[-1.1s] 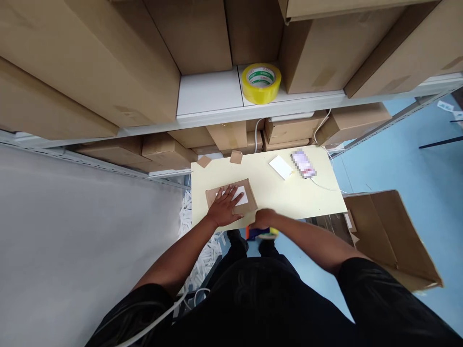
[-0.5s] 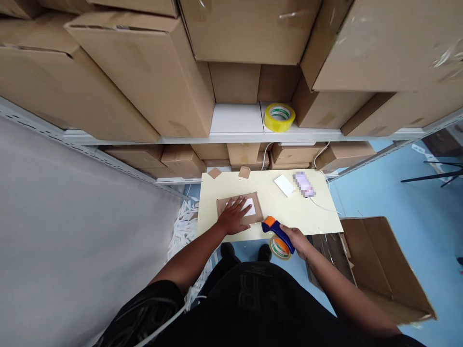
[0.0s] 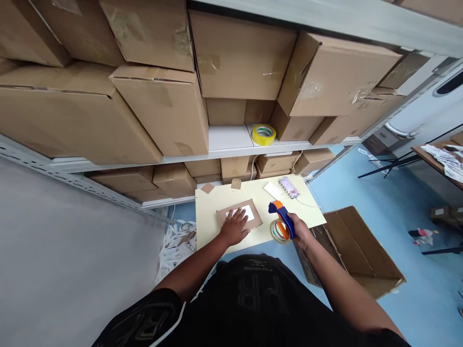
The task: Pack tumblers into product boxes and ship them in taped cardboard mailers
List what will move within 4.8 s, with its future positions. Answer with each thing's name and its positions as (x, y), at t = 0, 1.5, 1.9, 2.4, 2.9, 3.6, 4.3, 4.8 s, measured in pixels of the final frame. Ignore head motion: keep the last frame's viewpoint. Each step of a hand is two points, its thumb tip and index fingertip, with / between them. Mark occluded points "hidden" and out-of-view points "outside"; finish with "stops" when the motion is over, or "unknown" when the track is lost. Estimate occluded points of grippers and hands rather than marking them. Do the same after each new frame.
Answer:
orange and blue tape dispenser: (281, 222) (229, 136) stops
brown cardboard mailer with white label: (239, 217) (240, 217) (240, 219) (242, 215) (248, 207) (256, 200) stops
white label sheet: (273, 191) (273, 191) (273, 191) (273, 191) (273, 191) (274, 190) (272, 187) (263, 182)
left hand: (249, 230)/(248, 216) (233, 230)/(232, 215) (224, 229)/(220, 224) (224, 222)/(224, 220) (243, 202)/(240, 198) (276, 188)/(271, 185) (280, 193)/(277, 193) (262, 179)/(260, 181)
right hand: (287, 212)/(284, 218) (259, 212)/(261, 208) (259, 218)/(257, 220) (265, 207)/(259, 211) (275, 214)/(271, 218) (289, 218)/(286, 223) (287, 214)/(284, 218) (271, 187)/(270, 182)

